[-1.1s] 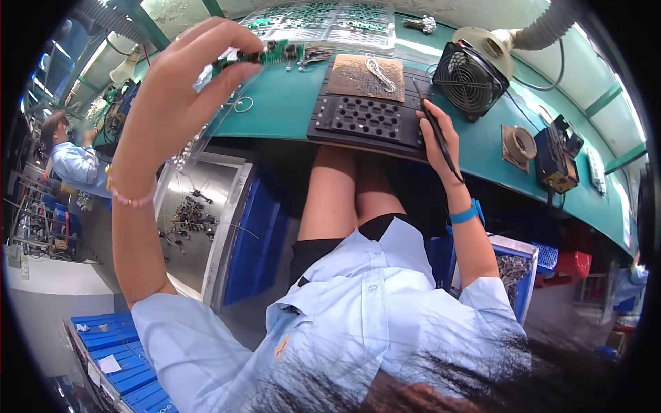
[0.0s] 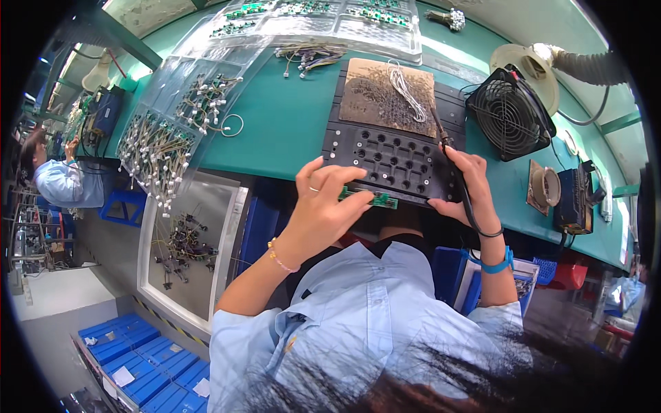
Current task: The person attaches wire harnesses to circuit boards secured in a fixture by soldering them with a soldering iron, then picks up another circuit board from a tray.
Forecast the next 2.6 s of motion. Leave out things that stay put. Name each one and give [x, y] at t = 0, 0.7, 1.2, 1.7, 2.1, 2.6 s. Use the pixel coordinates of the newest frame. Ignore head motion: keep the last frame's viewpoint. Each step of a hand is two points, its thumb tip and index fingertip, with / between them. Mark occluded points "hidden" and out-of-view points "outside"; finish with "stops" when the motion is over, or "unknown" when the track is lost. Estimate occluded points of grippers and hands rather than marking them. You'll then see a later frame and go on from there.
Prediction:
left hand: [349, 212]/[354, 204] [357, 201]/[347, 174] [358, 202]/[347, 169] stops

